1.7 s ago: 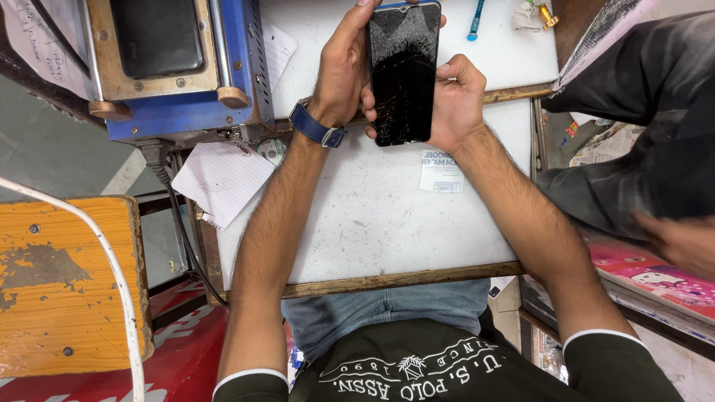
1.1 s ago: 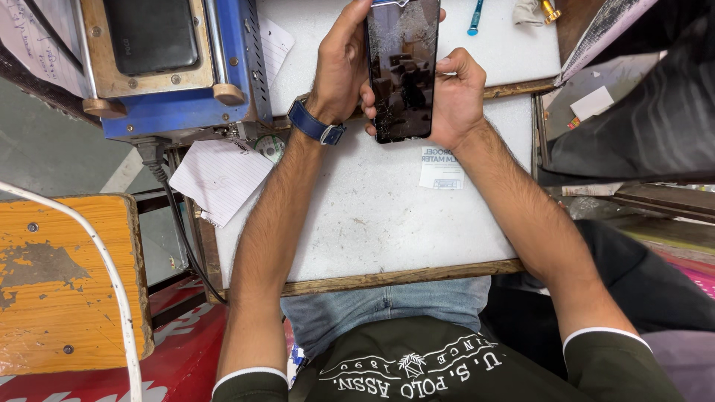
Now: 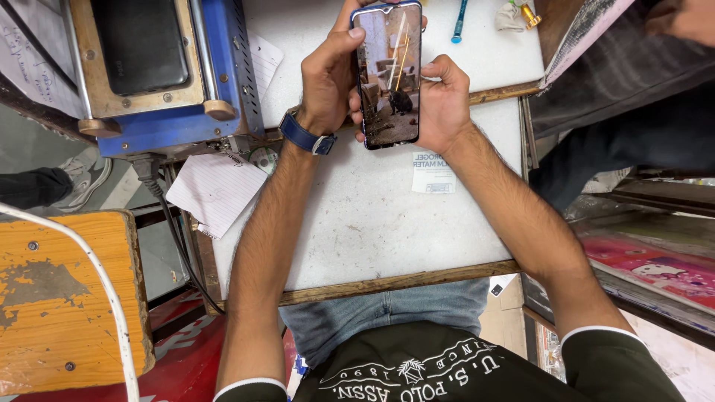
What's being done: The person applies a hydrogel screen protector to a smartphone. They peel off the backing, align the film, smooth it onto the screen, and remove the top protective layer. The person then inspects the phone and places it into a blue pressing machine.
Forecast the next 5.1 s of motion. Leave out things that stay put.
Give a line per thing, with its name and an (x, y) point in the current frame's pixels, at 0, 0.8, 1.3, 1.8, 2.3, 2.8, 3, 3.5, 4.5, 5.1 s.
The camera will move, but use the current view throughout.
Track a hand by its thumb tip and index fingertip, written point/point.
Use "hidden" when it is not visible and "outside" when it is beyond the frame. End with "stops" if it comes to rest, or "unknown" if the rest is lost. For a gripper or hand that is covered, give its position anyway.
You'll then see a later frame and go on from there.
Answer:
blue smartphone with cracked screen: (389, 76) (392, 79) (392, 79) (391, 78) (390, 78) (390, 76) (387, 77) (389, 74) (399, 91) (392, 74)
left hand: (355, 32)/outside (347, 27)/(383, 31) (346, 26)/(384, 31) (345, 25)/(388, 36) (336, 24)/(383, 27) (327, 21)/(373, 15) (324, 20)/(374, 14) (346, 25)/(403, 24) (373, 60)/(420, 45) (360, 53)/(401, 36)
right hand: (426, 61)/(358, 73) (427, 62)/(359, 74) (430, 61)/(361, 74) (428, 62)/(360, 73) (426, 61)/(359, 73) (426, 61)/(361, 79) (423, 60)/(358, 83) (426, 67)/(362, 85) (441, 98)/(385, 70) (432, 82)/(420, 79)

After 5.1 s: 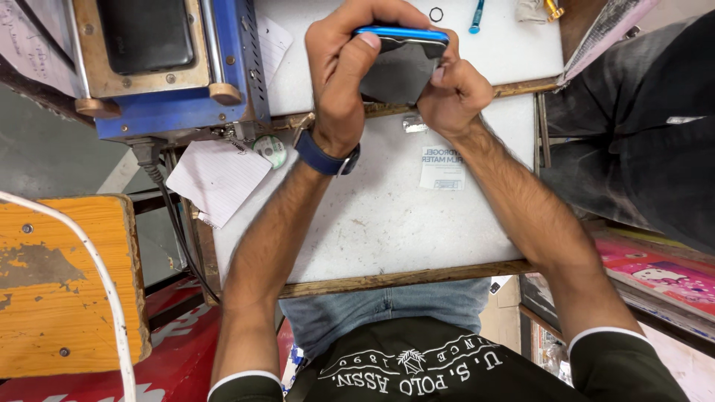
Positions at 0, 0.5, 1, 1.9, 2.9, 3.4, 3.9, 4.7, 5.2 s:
blue smartphone with cracked screen: (400, 65) (425, 69) (426, 70) (417, 48) (407, 42) (410, 44) (407, 40) (393, 28) (398, 26)
left hand: (370, 42)/(413, 24) (402, 63)/(426, 40) (404, 59)/(431, 36) (416, 31)/outside (397, 20)/outside (396, 18)/outside (392, 28)/outside (377, 22)/(366, 7) (389, 31)/(371, 19)
right hand: (440, 74)/(428, 70) (473, 67)/(428, 46) (452, 58)/(427, 43) (416, 41)/(438, 9) (433, 22)/(427, 14) (431, 19)/(426, 9) (425, 23)/(430, 0) (404, 20)/(429, 11) (406, 24)/(404, 19)

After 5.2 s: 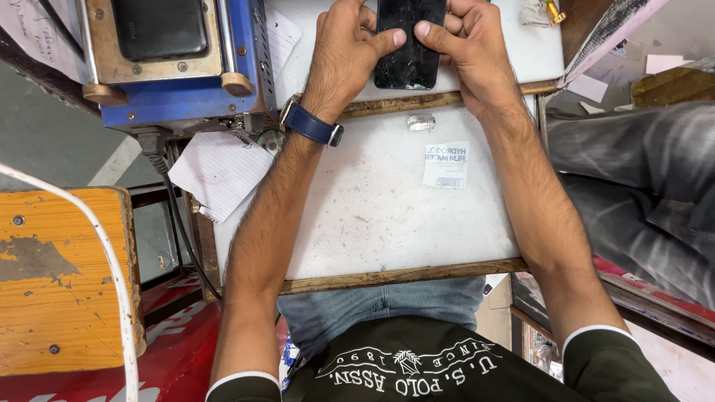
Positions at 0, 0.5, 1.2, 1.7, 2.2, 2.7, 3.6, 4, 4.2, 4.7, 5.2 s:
blue smartphone with cracked screen: (409, 28) (414, 26) (417, 25) (408, 21) (403, 24) (391, 66) (383, 82) stops
left hand: (399, 32)/(383, 20) (402, 31)/outside (409, 40)/outside (387, 5)/outside (383, 13)/outside (370, 71)/(377, 49) (356, 89)/(368, 68) stops
right hand: (417, 26)/(415, 20) (428, 28)/(415, 14) (430, 66)/(420, 15) (434, 27)/outside (430, 42)/outside (415, 85)/(431, 50) (407, 101)/(417, 72) (404, 103)/(415, 72) stops

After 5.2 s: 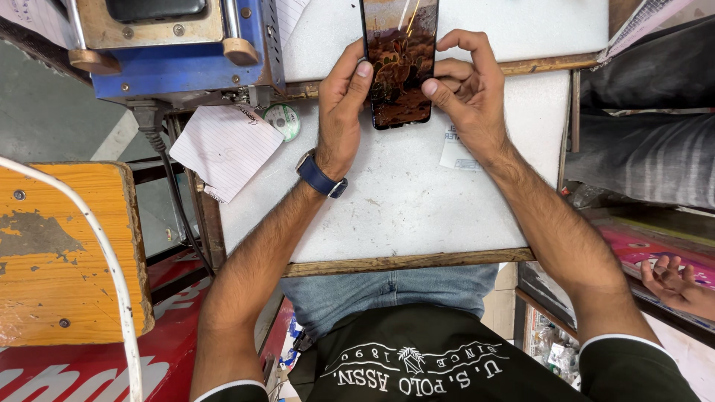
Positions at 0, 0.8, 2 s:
blue smartphone with cracked screen: (400, 56) (401, 54) outside
left hand: (366, 65)/(382, 39) (368, 65)/(379, 35) (356, 57)/(369, 70)
right hand: (426, 82)/(440, 49) (424, 82)/(441, 49) outside

